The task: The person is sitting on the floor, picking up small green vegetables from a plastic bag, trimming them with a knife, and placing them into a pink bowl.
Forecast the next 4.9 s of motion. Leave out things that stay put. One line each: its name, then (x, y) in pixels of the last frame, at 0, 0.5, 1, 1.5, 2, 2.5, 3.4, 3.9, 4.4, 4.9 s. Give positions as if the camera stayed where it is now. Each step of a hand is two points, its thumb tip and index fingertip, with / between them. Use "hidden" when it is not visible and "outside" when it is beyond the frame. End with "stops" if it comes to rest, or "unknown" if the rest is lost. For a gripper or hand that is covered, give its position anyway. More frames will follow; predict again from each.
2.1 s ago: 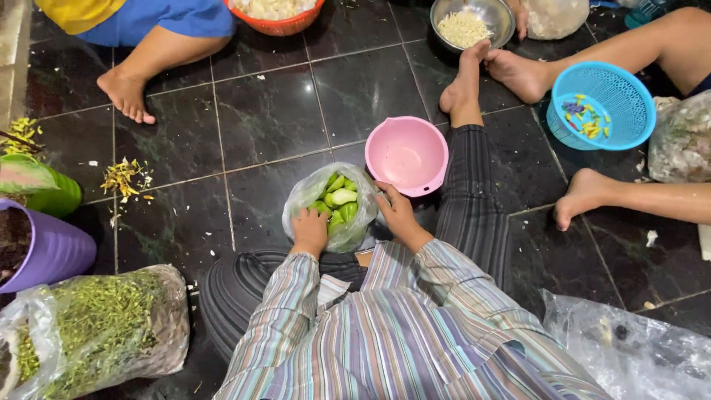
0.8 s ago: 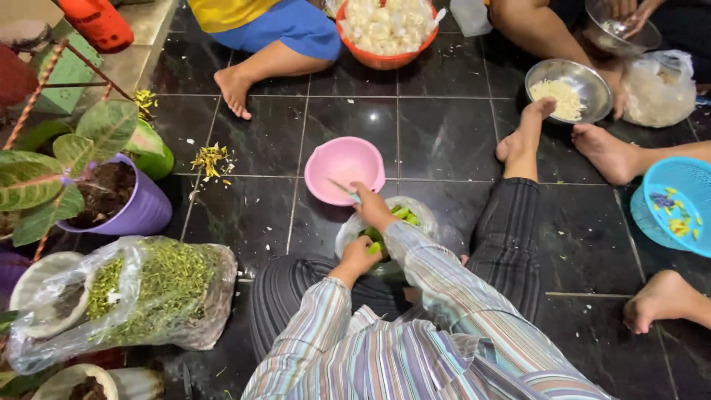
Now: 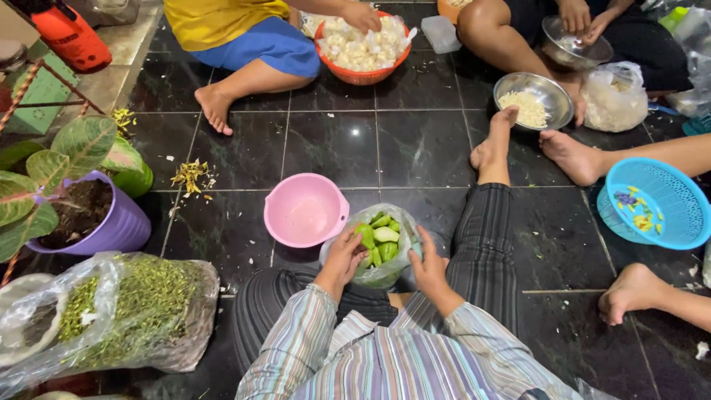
small knife with light blue handle: (414, 241) hidden hidden hidden hidden hidden (394, 230) (388, 228) (387, 227) (390, 236)
small green chayote: (364, 236) (357, 245) (360, 242) (367, 243) (368, 244) (365, 243) (354, 249) (355, 245) (355, 244) (360, 247)
left hand: (361, 234)/(361, 228) (356, 243)/(352, 237) (362, 244)/(354, 238) (367, 245)/(361, 237) (365, 246)/(363, 239) (362, 247)/(360, 242) (352, 247)/(343, 240) (356, 244)/(350, 239) (355, 246)/(348, 240) (357, 248)/(355, 238)
right hand: (412, 252)/(420, 225) (377, 274)/(382, 254) (389, 250)/(384, 233) (392, 250)/(385, 232) (390, 249)/(384, 234) (387, 248)/(382, 236) (397, 245)/(399, 228) stops

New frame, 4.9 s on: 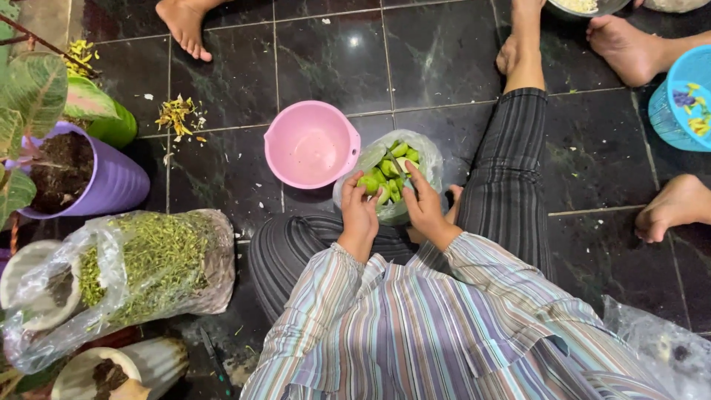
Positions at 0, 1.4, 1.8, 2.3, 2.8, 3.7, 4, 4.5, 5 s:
small knife with light blue handle: (401, 171) (395, 187) (390, 188) (393, 186) (397, 188) (399, 192) hidden hidden hidden
small green chayote: (368, 184) (383, 181) (385, 183) (387, 183) (385, 184) (386, 185) (389, 183) (386, 189) (385, 189)
left hand: (364, 187)/(362, 174) (388, 186)/(368, 159) (389, 188)/(370, 161) (395, 193)/(366, 163) (397, 190)/(380, 170) (397, 191)/(384, 167) (401, 195)/(382, 164) (401, 198)/(387, 173) (398, 196)/(383, 174)
right hand: (407, 187)/(408, 160) (407, 194)/(399, 172) (405, 197)/(396, 172) (404, 196)/(397, 173) (400, 204)/(395, 181) (399, 202)/(396, 178) (402, 200)/(398, 175) (399, 203)/(393, 174) (400, 206)/(393, 179)

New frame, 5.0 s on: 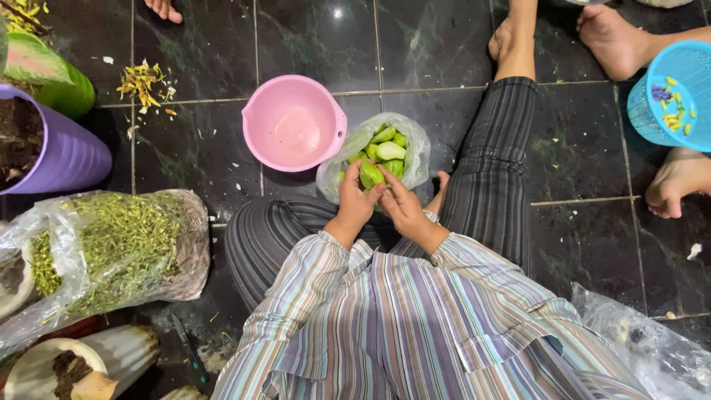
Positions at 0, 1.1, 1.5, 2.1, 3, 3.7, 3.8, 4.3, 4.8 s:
small knife with light blue handle: hidden hidden hidden hidden (463, 126) (435, 135) (434, 136) hidden hidden
small green chayote: (371, 174) (372, 179) (372, 179) (375, 183) (369, 177) (333, 158) (316, 148) (283, 121) (283, 121)
left hand: (385, 183)/(369, 159) (384, 182)/(370, 164) (387, 183)/(370, 165) (391, 189)/(373, 170) (380, 179)/(368, 185) (345, 149)/(335, 150) (304, 138)/(305, 142) (372, 185)/(359, 176) (378, 176)/(358, 166)
right hand: (386, 194)/(381, 165) (382, 193)/(376, 166) (386, 192)/(379, 164) (387, 192)/(379, 164) (462, 141)/(478, 119) (439, 150)/(445, 131) (436, 149)/(444, 130) (389, 169)/(389, 129) (383, 171)/(380, 135)

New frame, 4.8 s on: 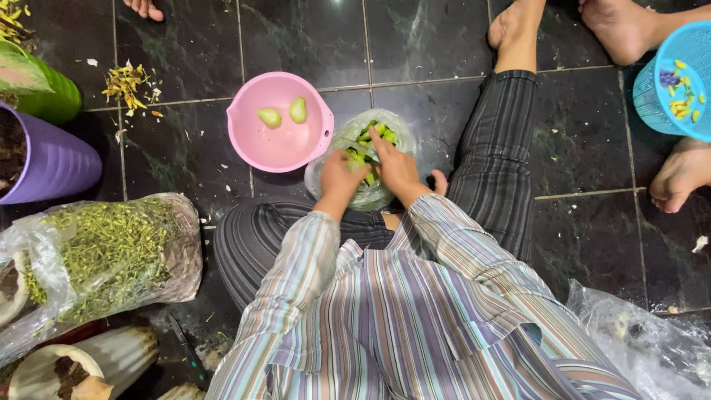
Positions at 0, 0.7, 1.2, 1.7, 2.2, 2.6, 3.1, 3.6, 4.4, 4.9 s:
small green chayote: hidden hidden hidden hidden (353, 154) (353, 156) (355, 158) (357, 160) (365, 164) (342, 161)
left hand: (369, 171)/(349, 160) (358, 181)/(357, 181) (350, 188)/(348, 188) (336, 170)/(333, 170) (342, 160)/(339, 145) (345, 161)/(344, 152) (346, 162)/(343, 155) (348, 166)/(345, 158) (354, 168)/(356, 159) (337, 160)/(336, 139)
right hand: (375, 164)/(370, 127) (372, 138)/(388, 103) (370, 166)/(377, 137) (372, 186)/(374, 158) (393, 170)/(384, 153) (388, 166)/(378, 144) (387, 166)/(377, 147) (386, 167)/(377, 149) (384, 165)/(376, 155) (379, 168)/(371, 152)

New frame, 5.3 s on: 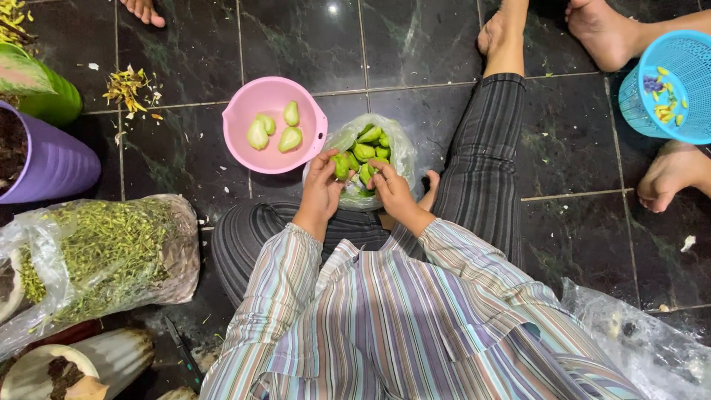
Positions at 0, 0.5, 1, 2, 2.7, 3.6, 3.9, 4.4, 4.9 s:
small knife with light blue handle: hidden (355, 173) (357, 169) (359, 174) (358, 172) (359, 175) (358, 175) (366, 175) (376, 165)
small green chayote: (341, 166) (346, 169) (350, 167) (354, 168) (354, 167) (355, 172) (355, 172) (366, 176) (356, 174)
left hand: (332, 160)/(335, 150) (348, 175)/(335, 157) (353, 172)/(334, 144) (356, 176)/(346, 151) (359, 178)/(344, 150) (374, 181)/(350, 159) (372, 179)/(350, 162) (388, 185)/(363, 163) (372, 176)/(353, 162)
right hand: (378, 174)/(369, 160) (366, 184)/(355, 162) (369, 181)/(359, 159) (369, 184)/(361, 161) (368, 183)/(364, 159) (371, 191)/(365, 162) (369, 189)/(362, 160) (365, 184)/(363, 153) (375, 182)/(366, 150)

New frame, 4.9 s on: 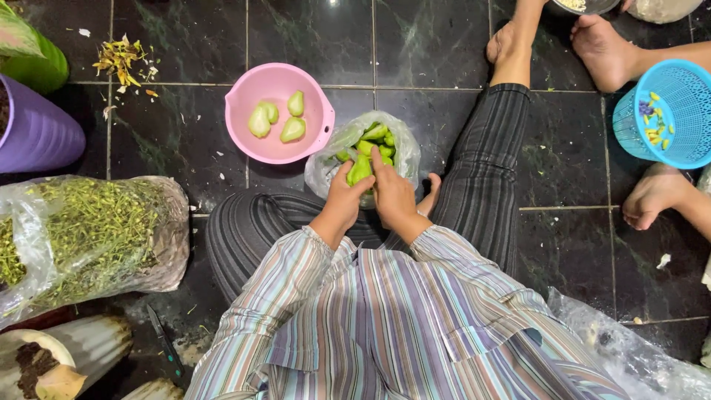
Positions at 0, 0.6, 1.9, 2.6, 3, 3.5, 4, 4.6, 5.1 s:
small knife with light blue handle: (382, 163) (394, 152) hidden (354, 86) (408, 161) (387, 156) (369, 163) (367, 162) (378, 159)
small green chayote: (359, 170) (288, 128) (267, 123) (274, 147) stops
green chayote piece: hidden hidden (372, 130) (306, 121) (267, 137) stops
small green chayote: hidden hidden hidden hidden hidden (358, 160) (355, 172) (359, 175) (352, 164)
left hand: (375, 173)/(356, 158) (280, 118)/(269, 123) (270, 124)/(276, 125) (348, 172)/(352, 161) (348, 161)/(349, 159) (360, 163)/(356, 153) (353, 166)/(360, 162) (356, 166)/(363, 164) (349, 162)/(351, 156)
right hand: (378, 180)/(372, 147) (391, 170)/(411, 132) (385, 148)/(395, 114) (343, 113)/(367, 59) (396, 177)/(401, 159) (394, 167)/(385, 146) (382, 174)/(373, 154) (379, 172)/(371, 156) (380, 164)/(376, 151)

